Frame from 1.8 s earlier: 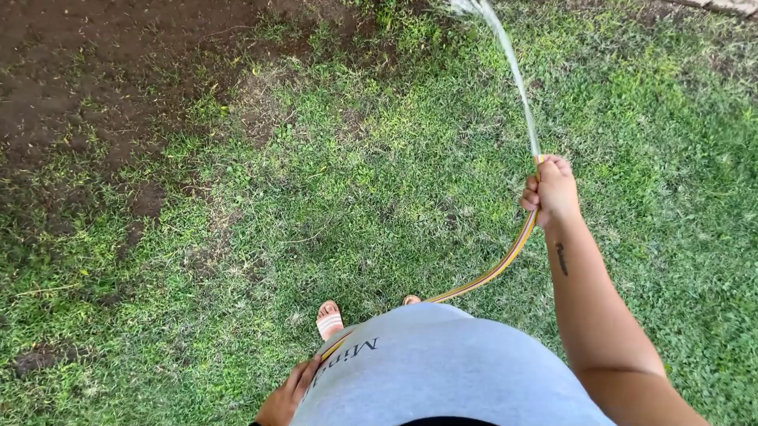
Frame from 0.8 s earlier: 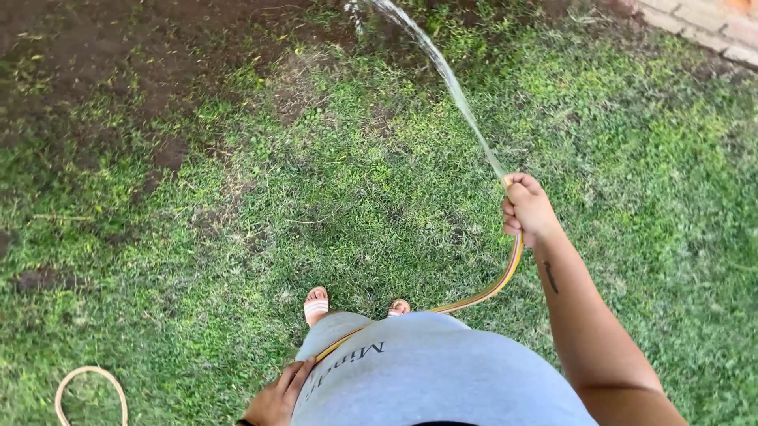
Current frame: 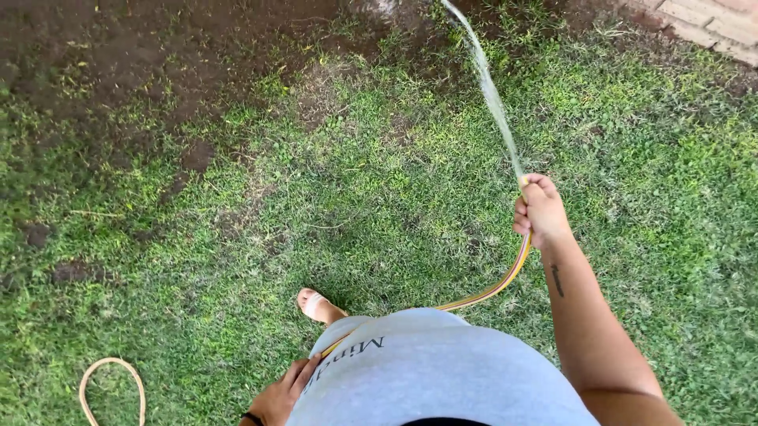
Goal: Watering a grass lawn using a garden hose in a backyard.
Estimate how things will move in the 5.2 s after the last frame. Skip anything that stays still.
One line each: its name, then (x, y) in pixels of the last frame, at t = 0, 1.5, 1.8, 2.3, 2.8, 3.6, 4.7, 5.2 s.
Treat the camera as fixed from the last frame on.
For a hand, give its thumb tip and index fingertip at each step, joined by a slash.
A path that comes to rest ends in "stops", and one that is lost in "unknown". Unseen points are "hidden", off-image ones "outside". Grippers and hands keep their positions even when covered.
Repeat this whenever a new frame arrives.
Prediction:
yellow striped garden hose: (490, 292) (487, 290) (486, 289) (483, 273) (481, 265) (485, 265) (490, 260) (492, 258)
left hand: (315, 409)/(318, 353) (318, 387)/(317, 343) (328, 400)/(318, 340) (328, 397)/(318, 341) (324, 388)/(318, 340) (328, 393)/(317, 339) (326, 386)/(321, 337) (325, 383)/(320, 335)
right hand: (525, 184)/(520, 184) (530, 194)/(526, 189) (522, 191)/(518, 188) (525, 174)/(521, 166) (527, 162)/(521, 154) (540, 155)/(534, 149) (550, 147)/(546, 139) (559, 147)/(554, 143)

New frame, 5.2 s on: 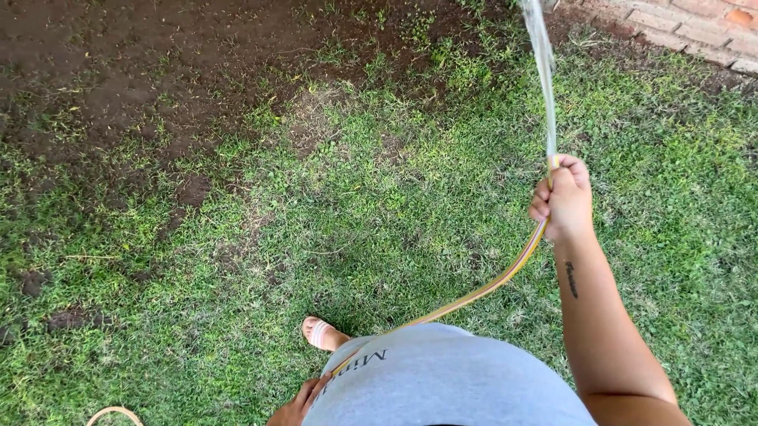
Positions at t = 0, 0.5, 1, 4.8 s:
yellow striped garden hose: (500, 280) (498, 283) (503, 284) (541, 330)
left hand: (340, 421)/(330, 370) outside/(331, 369) outside/(331, 369) outside/(346, 396)
right hand: (556, 168)/(550, 165) (549, 170)/(543, 164) (557, 175)/(554, 171) (611, 243)/(612, 236)

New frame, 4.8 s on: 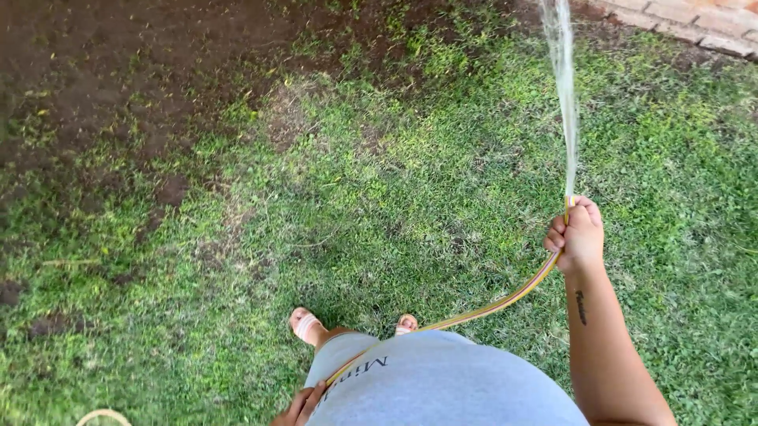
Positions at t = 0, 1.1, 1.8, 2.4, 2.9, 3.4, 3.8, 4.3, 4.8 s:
yellow striped garden hose: (509, 301) (410, 322) outside outside outside outside outside outside outside
left hand: (321, 409)/(326, 379) outside/(254, 416) outside outside outside outside outside outside outside
right hand: (571, 212)/(572, 205) (461, 208)/(457, 195) (485, 345)/(492, 331) outside outside outside outside outside outside

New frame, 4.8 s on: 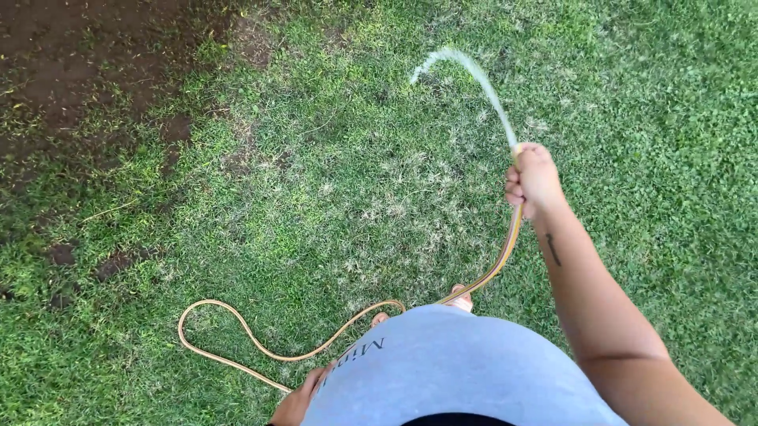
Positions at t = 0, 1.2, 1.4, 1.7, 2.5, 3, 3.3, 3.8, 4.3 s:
yellow striped garden hose: (490, 275) (505, 276) (506, 276) (505, 284) (509, 298) (504, 297) (495, 292) (477, 279) (483, 284)
left hand: (348, 424)/(325, 360) outside/(342, 357) outside/(341, 359) outside/(341, 361) (319, 422)/(340, 362) outside/(339, 367) outside/(340, 369) outside/(343, 372) outside/(344, 372)
right hand: (521, 157)/(512, 151) (533, 163)/(522, 160) (536, 166)/(526, 162) (530, 168)/(520, 171) (523, 198)/(513, 198) (497, 200)/(492, 203) (469, 193)/(461, 195) (433, 182)/(424, 183) (448, 181)/(439, 181)

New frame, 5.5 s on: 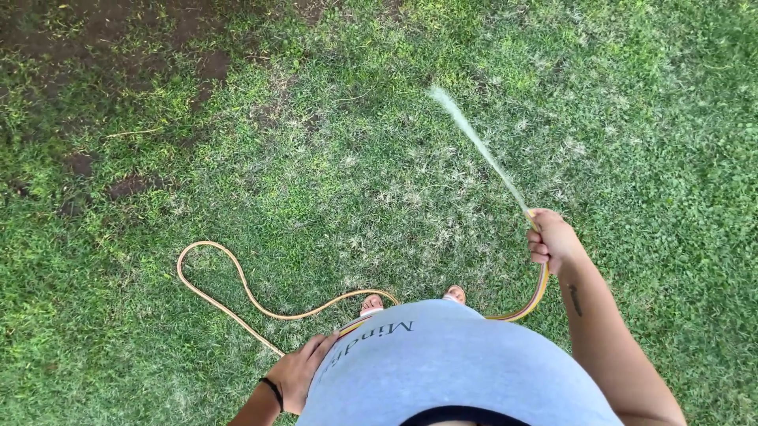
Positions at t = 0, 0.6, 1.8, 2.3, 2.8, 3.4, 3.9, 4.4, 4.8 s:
yellow striped garden hose: (521, 314) (488, 296) (534, 280) (507, 287) (461, 287) (444, 290) (441, 286) (446, 285) (449, 281)
left hand: (301, 411)/(335, 333) (284, 416)/(314, 345) outside/(361, 338) (318, 415)/(327, 328) (249, 399)/(287, 331) (235, 403)/(277, 336) (243, 403)/(279, 337) (254, 392)/(287, 333) (252, 384)/(288, 332)
right hand: (537, 220)/(530, 220) (492, 200)/(482, 194) (538, 182)/(529, 178) (511, 190)/(504, 185) (472, 188)/(463, 183) (456, 184)/(448, 179) (456, 180)/(447, 173) (463, 177)/(457, 168) (478, 172)/(469, 166)

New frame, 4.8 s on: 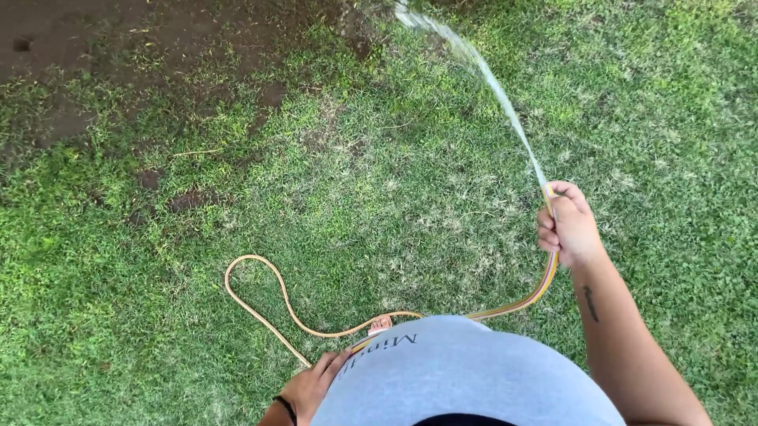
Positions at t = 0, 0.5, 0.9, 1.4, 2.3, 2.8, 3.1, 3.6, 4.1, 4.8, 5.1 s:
yellow striped garden hose: (520, 305) (521, 309) (522, 311) (524, 314) (530, 317) (532, 316) (535, 317) (536, 321) (538, 324) (542, 321) (544, 320)
left hand: (311, 397)/(347, 347) (309, 399)/(348, 350) (313, 393)/(349, 349) (312, 403)/(350, 350) (313, 398)/(352, 349) (315, 399)/(353, 348) (315, 400)/(354, 348) (315, 383)/(355, 346) (317, 383)/(356, 345) stops
right hand: (552, 198)/(544, 192) (551, 204)/(543, 195) (549, 207)/(539, 200) (556, 207)/(547, 200) (562, 208)/(556, 203) (573, 210)/(565, 201) (578, 207)/(571, 203) (574, 217)/(567, 209) (576, 221)/(572, 211) (588, 218)/(582, 208) (591, 216)/(584, 207)

